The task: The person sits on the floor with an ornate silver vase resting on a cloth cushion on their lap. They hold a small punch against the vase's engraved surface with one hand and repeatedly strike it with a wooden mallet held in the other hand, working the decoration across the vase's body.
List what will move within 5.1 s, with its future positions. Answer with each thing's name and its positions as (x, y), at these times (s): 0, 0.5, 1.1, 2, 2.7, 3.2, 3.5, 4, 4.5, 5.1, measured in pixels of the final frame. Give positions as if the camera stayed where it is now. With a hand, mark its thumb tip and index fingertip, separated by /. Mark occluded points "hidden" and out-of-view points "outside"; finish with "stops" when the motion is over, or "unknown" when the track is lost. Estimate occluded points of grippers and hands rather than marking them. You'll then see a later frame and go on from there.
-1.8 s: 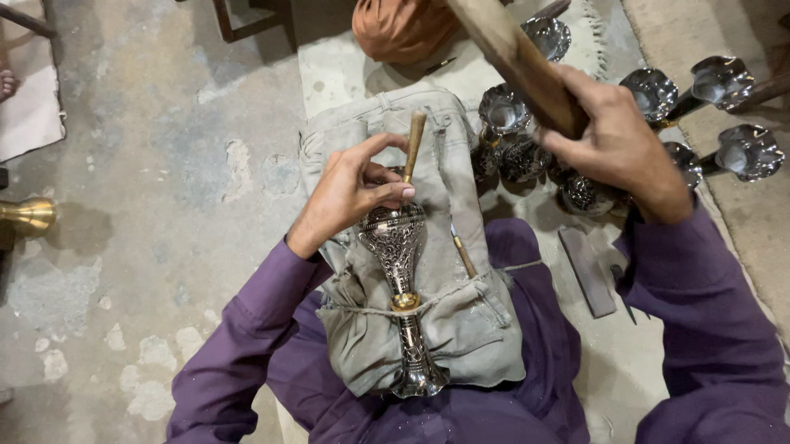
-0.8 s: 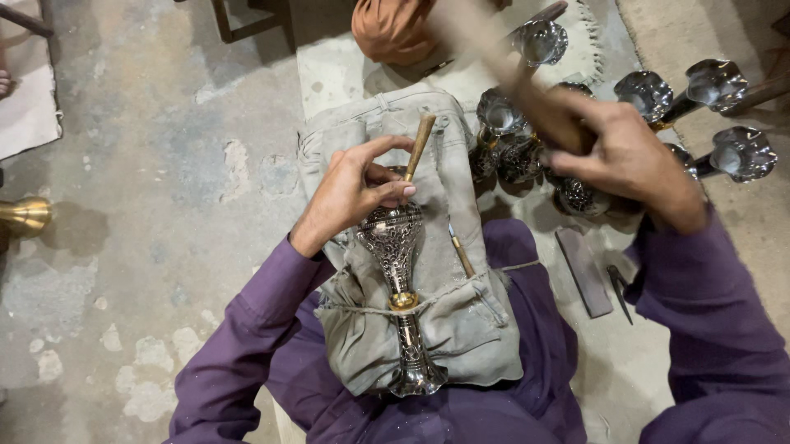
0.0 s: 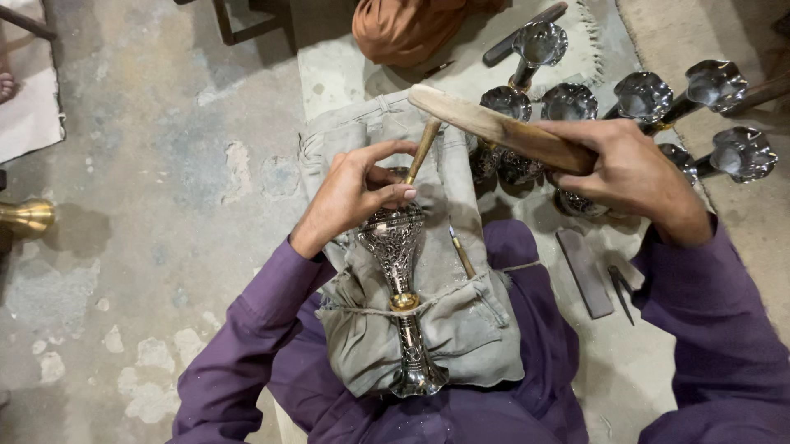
flat wooden mallet: (516, 133) (521, 156) (564, 115) (517, 128) (524, 108) (525, 105) (513, 137) (513, 134) (510, 143) (416, 378)
small brass-colored engraving punch: (421, 153) (422, 153) (425, 156) (416, 151) (420, 150) (421, 150) (422, 153) (423, 153) (422, 155) (353, 306)
left hand: (411, 193)/(416, 148) (413, 194)/(420, 148) (417, 196)/(424, 151) (415, 189)/(414, 153) (415, 188)/(416, 151) (418, 189)/(419, 151) (417, 188)/(420, 151) (418, 189)/(420, 152) (413, 193)/(418, 152) (387, 322)/(358, 297)
right hand: (557, 180)/(532, 119) (560, 202)/(537, 145) (558, 182)/(559, 122) (560, 163)/(538, 104) (553, 165)/(545, 104) (554, 166)/(547, 106) (560, 174)/(538, 120) (554, 177)/(536, 118) (551, 192)/(537, 134) (451, 395)/(447, 362)

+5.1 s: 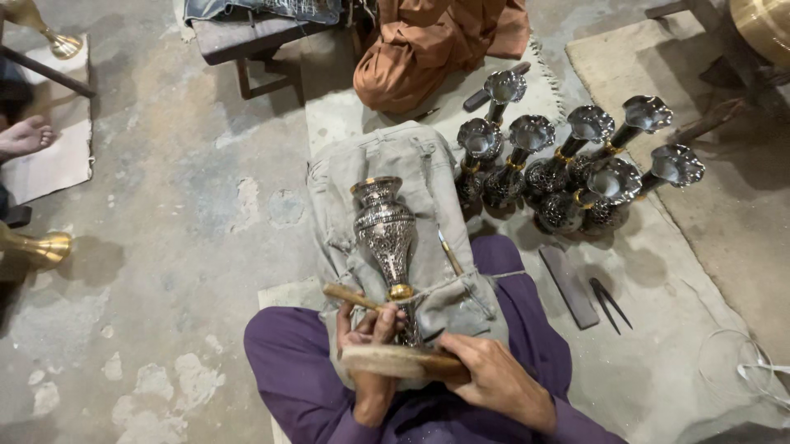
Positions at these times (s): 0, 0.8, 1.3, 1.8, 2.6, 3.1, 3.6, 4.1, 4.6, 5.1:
flat wooden mallet: (413, 364) (463, 335) (491, 206) (455, 150) (446, 87) (447, 103) (450, 126) (449, 126) (454, 134) (462, 86)
small brass-colored engraving punch: (355, 298) (333, 254) (374, 171) (374, 170) (373, 171) (375, 169) (376, 168) (376, 170) stops
left hand: (386, 311)/(360, 292) (352, 271)/(324, 243) (371, 199)/(374, 165) (373, 199)/(374, 167) (371, 198)/(371, 166) (372, 197)/(372, 165) (374, 199)/(375, 167) stops
right hand: (447, 379)/(441, 347) (456, 358)/(465, 319) (480, 284)/(481, 260) (481, 185)/(467, 134) (499, 132)/(463, 94) (492, 142)/(459, 97) (493, 148)/(464, 99) (493, 144)/(464, 102) (501, 156)/(468, 110) (497, 143)/(472, 92)

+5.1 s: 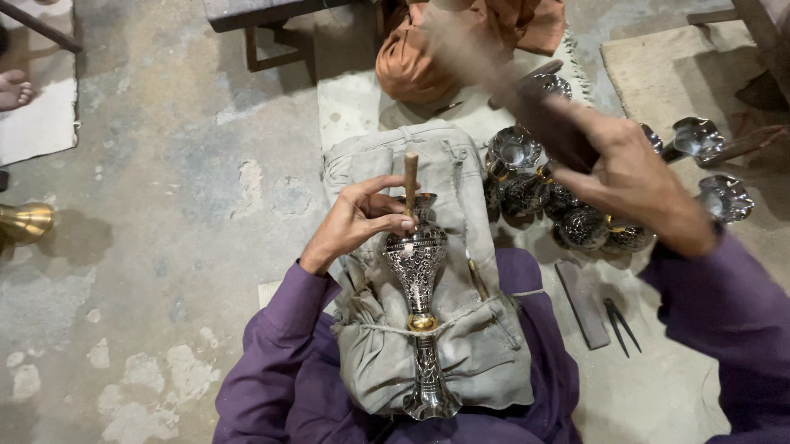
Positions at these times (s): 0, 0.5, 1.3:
flat wooden mallet: (525, 102) (505, 157) (503, 158)
right hand: (556, 170)/(537, 110) (550, 196)/(524, 144) (559, 185)/(527, 131)

